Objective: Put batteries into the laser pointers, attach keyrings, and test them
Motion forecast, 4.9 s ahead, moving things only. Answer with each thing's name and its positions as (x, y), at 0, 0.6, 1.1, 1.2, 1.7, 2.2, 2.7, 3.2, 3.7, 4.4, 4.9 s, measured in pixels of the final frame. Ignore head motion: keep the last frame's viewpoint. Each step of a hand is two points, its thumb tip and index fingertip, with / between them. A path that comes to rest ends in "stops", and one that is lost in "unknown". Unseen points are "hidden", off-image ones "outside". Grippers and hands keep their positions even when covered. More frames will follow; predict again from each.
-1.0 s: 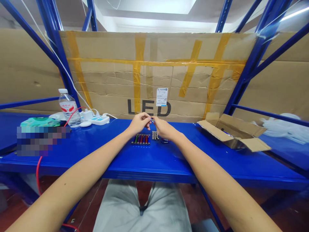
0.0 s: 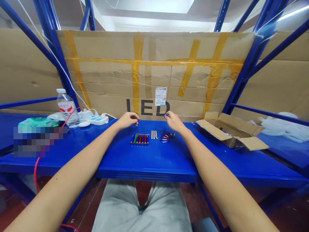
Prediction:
carabiner keyring: (166, 115) (174, 129) (175, 133) (176, 133) (175, 132) (175, 133) stops
small laser pointer end cap: (138, 121) (132, 132) (132, 133) (133, 134) (135, 133) (134, 134) (134, 134) (134, 134) (134, 134) (134, 134) hidden
left hand: (139, 121)/(140, 120) (130, 132)/(131, 132) (132, 133)/(131, 133) (132, 134)/(132, 133) (135, 135)/(132, 133) (135, 129)/(130, 130) (134, 129)/(130, 130) (133, 128)/(130, 130) (130, 126)/(131, 124) (131, 127)/(133, 125) (142, 124)/(143, 125)
right hand: (165, 115)/(164, 118) (174, 124)/(174, 123) (178, 131)/(179, 133) (178, 131)/(179, 131) (177, 128)/(176, 127) (178, 132)/(174, 132) (179, 134)/(177, 134) (177, 133)/(177, 133) (181, 130)/(181, 130) (180, 129)/(179, 130) (168, 123)/(166, 125)

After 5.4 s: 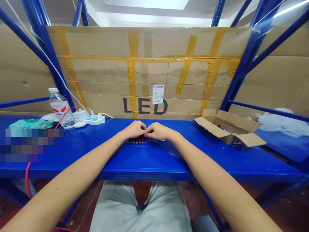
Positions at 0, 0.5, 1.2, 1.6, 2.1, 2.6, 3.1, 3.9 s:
blue laser pointer: (145, 138) (147, 142) (168, 129) (169, 129) (168, 129) (166, 126) (163, 125) (155, 129)
silver button battery: (150, 137) (150, 137) (150, 137) (152, 137) (154, 138) (151, 139) (151, 139) (154, 123)
left hand: (146, 133)/(146, 134) (142, 127)/(142, 128) (149, 128)/(150, 130) (151, 136)/(155, 139) (152, 138)/(155, 141) (149, 138)/(150, 140) (148, 140)/(148, 141) (153, 125)/(156, 125)
right hand: (148, 135)/(144, 138) (149, 142)/(148, 144) (167, 129)/(168, 127) (168, 125)/(169, 124) (167, 126)/(168, 125) (166, 124)/(167, 123) (162, 124)/(160, 120) (155, 128)/(154, 126)

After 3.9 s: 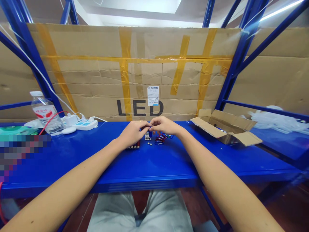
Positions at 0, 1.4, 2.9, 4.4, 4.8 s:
silver button battery: (151, 144) (151, 144) (151, 144) (148, 126) hidden
left hand: (149, 128)/(152, 128) (146, 142)/(148, 145) (148, 131)/(150, 129) stops
right hand: (150, 131)/(149, 130) (157, 132)/(153, 130) (151, 133)/(151, 129) (152, 133)/(150, 130) (150, 132)/(150, 127)

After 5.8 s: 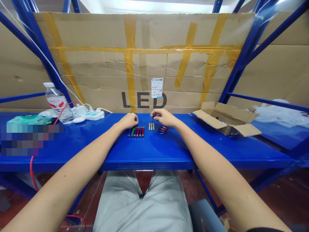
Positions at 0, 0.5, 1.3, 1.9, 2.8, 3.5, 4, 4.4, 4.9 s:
small laser pointer end cap: (137, 121) (148, 113) (147, 114) (148, 115) stops
left hand: (136, 123)/(137, 124) (149, 114)/(149, 115) (148, 114)/(147, 116) (148, 114)/(148, 116) (149, 116)/(148, 117) (150, 114)/(148, 116) (149, 114)/(148, 117) (150, 116)/(149, 118) (150, 115)/(151, 116)

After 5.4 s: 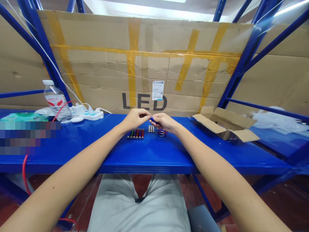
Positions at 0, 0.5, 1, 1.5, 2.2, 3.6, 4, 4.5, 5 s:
left hand: (150, 117)/(151, 118) (149, 122)/(148, 123) (149, 122)/(149, 123) (149, 120)/(149, 122) (149, 120)/(148, 122) (149, 120)/(149, 122) (149, 118)/(151, 117) (154, 127)/(156, 114) (152, 128)/(155, 114)

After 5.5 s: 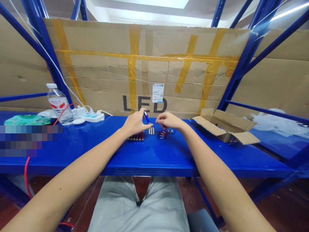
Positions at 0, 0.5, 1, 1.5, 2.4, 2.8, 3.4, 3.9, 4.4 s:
carabiner keyring: (162, 137) (160, 136) (158, 130) (162, 120) (153, 118) (152, 118) stops
left hand: (152, 125)/(147, 112) (151, 119)/(143, 112) (152, 118)/(144, 114) (141, 116)/(140, 112) (148, 117)/(148, 116) (151, 117)/(150, 119) (151, 119)/(149, 120) (150, 120)/(149, 117) (149, 121)/(148, 119)
right hand: (156, 124)/(157, 125) (162, 139)/(161, 138) (158, 131)/(160, 133) (158, 114)/(161, 116) (152, 119)/(152, 120) (151, 118)/(154, 119) (152, 119)/(155, 119) (155, 121)/(152, 122) (153, 120)/(151, 121)

